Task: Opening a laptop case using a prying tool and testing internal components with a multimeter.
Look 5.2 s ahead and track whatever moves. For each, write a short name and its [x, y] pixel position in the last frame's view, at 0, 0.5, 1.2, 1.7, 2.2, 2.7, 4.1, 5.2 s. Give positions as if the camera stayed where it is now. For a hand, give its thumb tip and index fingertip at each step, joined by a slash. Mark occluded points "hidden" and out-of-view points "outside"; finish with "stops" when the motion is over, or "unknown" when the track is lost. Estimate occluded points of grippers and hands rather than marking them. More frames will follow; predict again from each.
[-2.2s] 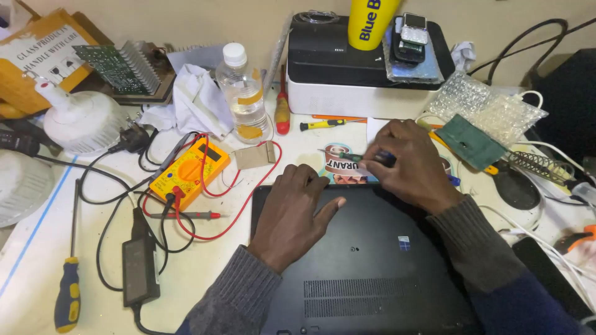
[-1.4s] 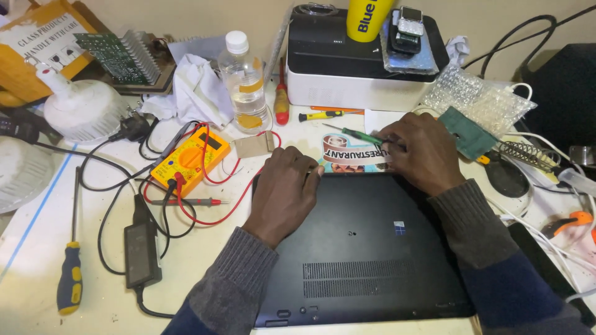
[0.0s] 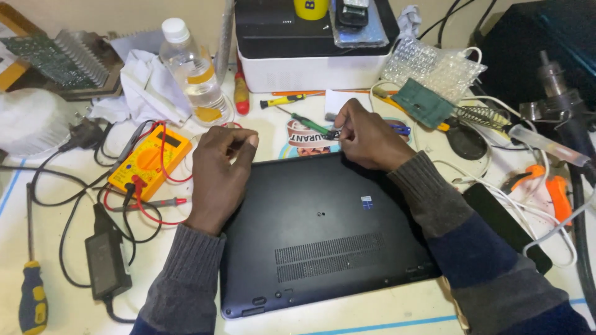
black laptop: [324, 228] [324, 228] [327, 218] [321, 221] [326, 224] [326, 225] [329, 210] [330, 206]
small metal prying tool: hidden [342, 138] [342, 138] [342, 138] [342, 138] [342, 138] hidden [289, 293]
left hand: [251, 140]/[255, 137] [257, 140]/[258, 133] [259, 257]/[266, 239] [254, 264]/[266, 244] [303, 304]/[259, 250] [284, 294]/[253, 246] [309, 290]/[239, 228] [276, 289]/[217, 240]
right hand: [345, 143]/[341, 128] [382, 137]/[379, 126] [421, 267]/[411, 215] [389, 284]/[406, 232] [378, 287]/[399, 251] [373, 182]/[378, 176] [362, 127]/[364, 126] [293, 302]/[292, 299]

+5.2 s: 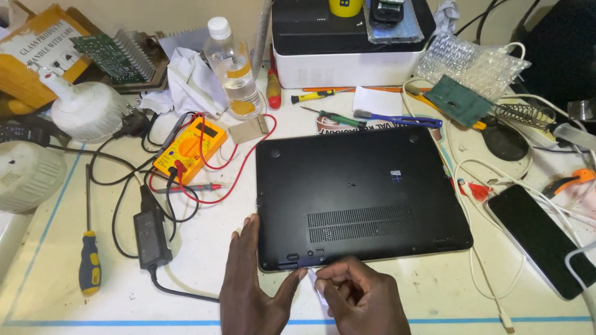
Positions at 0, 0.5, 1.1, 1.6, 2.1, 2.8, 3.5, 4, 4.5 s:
black laptop: [358, 195] [356, 195] [356, 197] [358, 196] [361, 197] [364, 196] [363, 194] [363, 194] [371, 201]
small metal prying tool: [314, 277] [315, 271] [316, 271] [318, 271] [485, 255] [467, 222] [464, 223] [464, 222] [483, 218]
left hand: [303, 269]/[251, 219] [303, 268]/[249, 221] [303, 269]/[249, 221] [306, 268]/[253, 222] [311, 268]/[263, 209] [317, 253]/[267, 205] [283, 242]/[259, 213] [282, 246]/[259, 214] [285, 215]/[258, 175]
right hand: [318, 283]/[318, 281] [319, 279]/[318, 284] [318, 281]/[318, 281] [325, 281]/[320, 278] [500, 264]/[498, 243] [474, 235]/[485, 212] [453, 251]/[481, 218] [454, 251]/[483, 217] [489, 247]/[519, 213]

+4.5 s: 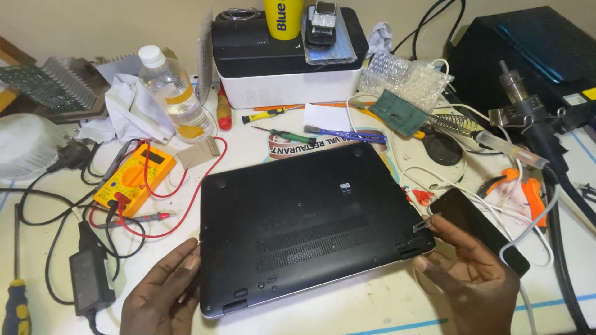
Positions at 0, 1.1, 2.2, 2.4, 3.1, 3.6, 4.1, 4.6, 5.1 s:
black laptop: [309, 221] [290, 180] [282, 189] [281, 189] [279, 192] [282, 199] [281, 199] [271, 208] [282, 213]
small metal prying tool: [422, 225] [388, 193] [223, 241] [225, 243] [237, 240] hidden hidden hidden hidden
left hand: [216, 246]/[194, 205] [200, 227]/[160, 195] [202, 249]/[162, 208] [197, 252]/[161, 210] [199, 254]/[165, 210] [206, 269]/[181, 225] [189, 285]/[192, 229] [150, 269]/[162, 216] [202, 216]/[214, 200]
right hand: [423, 255]/[447, 220] [405, 212]/[416, 195] [230, 240]/[245, 243] [230, 244]/[249, 249] [242, 246]/[256, 248] [316, 261]/[302, 193] [313, 247]/[293, 206] [290, 263]/[287, 221] [298, 285]/[297, 253]

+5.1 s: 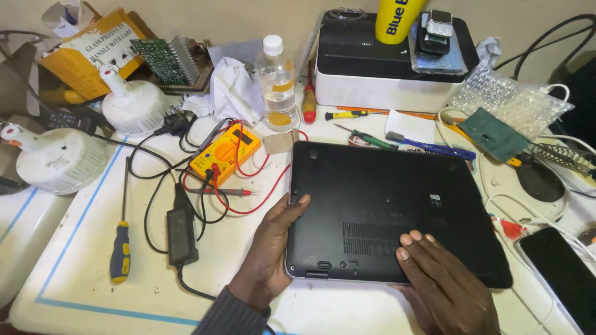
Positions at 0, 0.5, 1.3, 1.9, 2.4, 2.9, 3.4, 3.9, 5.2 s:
black laptop: [386, 210] [387, 208] [390, 207] [406, 197] [406, 204] [395, 209] [407, 198] [410, 200] [394, 194]
left hand: [310, 198]/[315, 186] [310, 200]/[314, 184] [313, 198]/[317, 179] [317, 177]/[329, 164] [322, 187]/[326, 177] [340, 231]/[333, 207] [343, 236]/[313, 200] [343, 241]/[315, 200] [386, 252]/[365, 228]
right hand: [390, 284]/[398, 253] [393, 284]/[407, 254] [531, 271]/[539, 251] [554, 291]/[535, 277] [552, 248]/[502, 256] [515, 248]/[525, 257] [495, 238]/[519, 226] [499, 247]/[495, 240] [558, 300]/[552, 269]

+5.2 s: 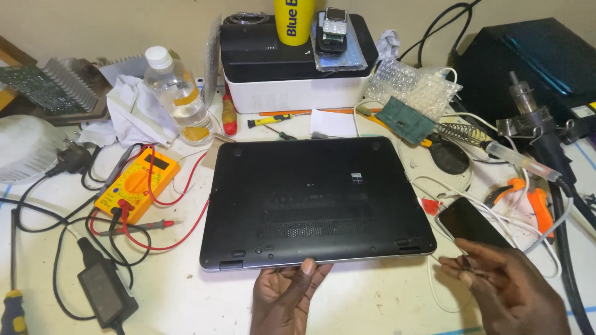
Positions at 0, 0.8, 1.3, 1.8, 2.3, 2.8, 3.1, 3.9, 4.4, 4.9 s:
small metal prying tool: [463, 263] [413, 253] [416, 255] [415, 251] hidden hidden hidden hidden hidden hidden
left hand: [310, 263]/[292, 240] [306, 257]/[295, 248] [307, 258]/[297, 258] [301, 258]/[290, 266] [286, 251]/[284, 249] [289, 253]/[273, 237] [298, 266]/[279, 232] [299, 272]/[267, 228] [298, 271]/[267, 226] [268, 267]/[249, 232]
right hand: [466, 275]/[460, 245] [423, 254]/[421, 251] [411, 257]/[424, 265] [420, 254]/[425, 252] [405, 180]/[404, 161] [388, 150]/[391, 132] [413, 128]/[408, 130] [489, 143]/[475, 144] [492, 144]/[475, 146] [476, 131]/[465, 139]

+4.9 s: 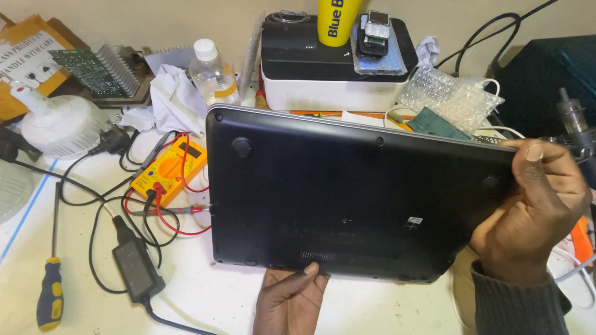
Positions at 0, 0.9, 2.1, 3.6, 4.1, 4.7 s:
black laptop: [346, 197] [330, 230] [339, 201] [361, 174] [355, 174] [354, 174]
small metal prying tool: hidden hidden [317, 280] [309, 242] [302, 243] [303, 245]
left hand: [295, 266]/[277, 229] [241, 240]/[237, 240] [247, 200]/[262, 183] [266, 157]/[255, 133] [259, 158]/[251, 130] [262, 156]/[252, 126]
right hand: [532, 149]/[516, 155] [417, 142]/[417, 152] [327, 286]/[330, 276] [310, 246]/[324, 258] [309, 250]/[320, 258] [309, 244]/[321, 254]

